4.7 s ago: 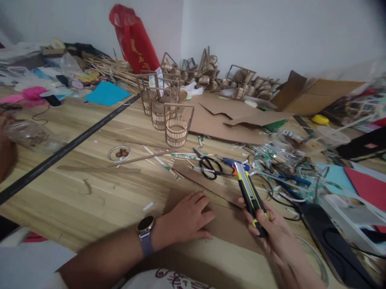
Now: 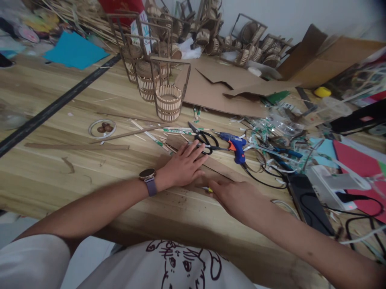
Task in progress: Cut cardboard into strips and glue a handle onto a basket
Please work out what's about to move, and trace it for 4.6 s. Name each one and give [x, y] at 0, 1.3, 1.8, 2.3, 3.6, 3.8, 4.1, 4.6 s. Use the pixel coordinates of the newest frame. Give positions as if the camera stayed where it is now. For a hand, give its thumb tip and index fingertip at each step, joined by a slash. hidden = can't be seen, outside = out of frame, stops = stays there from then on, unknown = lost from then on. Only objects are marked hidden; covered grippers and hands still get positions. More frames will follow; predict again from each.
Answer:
yellow and black utility knife: [210, 190] [205, 191] [207, 192] [210, 194] [217, 195] [210, 191] [210, 191] [217, 194]
right hand: [215, 193]/[207, 184] [224, 193]/[208, 189] [226, 195]/[214, 195] [227, 196]/[216, 194] [231, 196]/[217, 191] [224, 192]/[214, 192] [226, 192]/[214, 191] [234, 193]/[219, 193]

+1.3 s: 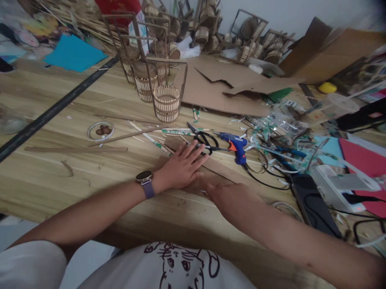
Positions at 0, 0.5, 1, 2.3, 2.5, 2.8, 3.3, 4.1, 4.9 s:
yellow and black utility knife: [205, 193] [207, 194] [211, 196] [218, 197] [210, 193] [210, 193] [217, 196] [234, 204] [256, 209]
right hand: [224, 195]/[209, 191] [226, 197]/[214, 197] [228, 198]/[216, 196] [232, 198]/[217, 193] [224, 194]/[214, 194] [226, 194]/[214, 193] [234, 195]/[219, 194] [249, 205]/[235, 202] [260, 205]/[254, 205]

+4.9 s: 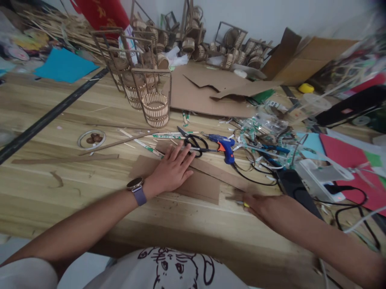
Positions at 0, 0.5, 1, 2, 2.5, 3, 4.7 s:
yellow and black utility knife: [247, 206] [202, 192] [201, 193] [204, 194] [223, 202] hidden [188, 189]
right hand: [250, 202]/[245, 202] [202, 195]/[202, 192] [202, 195]/[202, 192] [220, 195]/[206, 193] [237, 201]/[221, 197] unknown

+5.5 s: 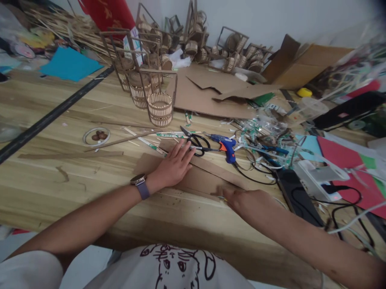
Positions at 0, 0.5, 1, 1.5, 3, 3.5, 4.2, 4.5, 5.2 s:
yellow and black utility knife: [224, 200] [241, 203] [218, 206] [224, 202] [193, 191] [201, 194] [218, 200] [213, 198] [199, 192]
wide rectangular cardboard piece: [181, 178] [181, 178] [179, 175] [191, 185] stops
left hand: [191, 164]/[195, 149] [190, 164]/[195, 150] [159, 179]/[164, 164] [167, 191]/[174, 174] [197, 171]/[199, 153] stops
right hand: [237, 199]/[222, 195] [250, 203]/[244, 204] [219, 207]/[210, 197] [225, 205]/[225, 206] [211, 190]/[200, 191] [218, 193]/[207, 196] [233, 198]/[218, 196] unknown

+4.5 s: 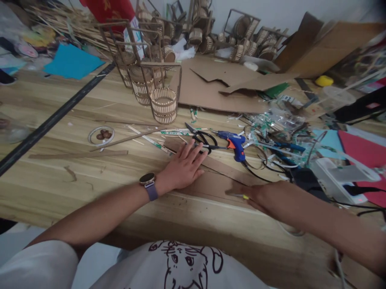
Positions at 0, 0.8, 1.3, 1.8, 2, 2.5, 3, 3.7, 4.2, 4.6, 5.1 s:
yellow and black utility knife: [220, 198] [205, 192] [212, 195] [253, 199] [262, 203] [279, 221] [245, 213] [216, 186] [212, 183] [211, 182] [215, 185]
wide rectangular cardboard piece: [197, 183] [197, 183] [197, 183] [197, 183] [205, 185] [190, 191] [177, 181] [185, 183] stops
left hand: [202, 170]/[206, 153] [202, 170]/[205, 152] [201, 170]/[206, 152] [202, 170]/[205, 153] [205, 201]/[206, 178] [188, 190]/[184, 183] [178, 188]/[172, 189] [202, 163]/[204, 147] stops

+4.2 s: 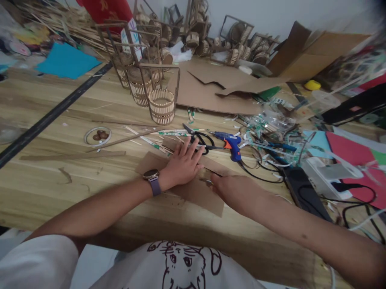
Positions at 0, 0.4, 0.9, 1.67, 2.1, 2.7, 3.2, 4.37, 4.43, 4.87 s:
yellow and black utility knife: [210, 183] [208, 181] [212, 184] [229, 193] [238, 200] [244, 197] [213, 185] [223, 191] [226, 192] [236, 197]
right hand: [215, 185]/[214, 183] [226, 186]/[214, 183] [227, 186]/[217, 187] [241, 195]/[232, 195] [242, 200]/[242, 201] [241, 198]/[242, 197] [212, 187]/[215, 186] [231, 190]/[226, 190] [233, 191]/[228, 191] [240, 197]/[239, 196]

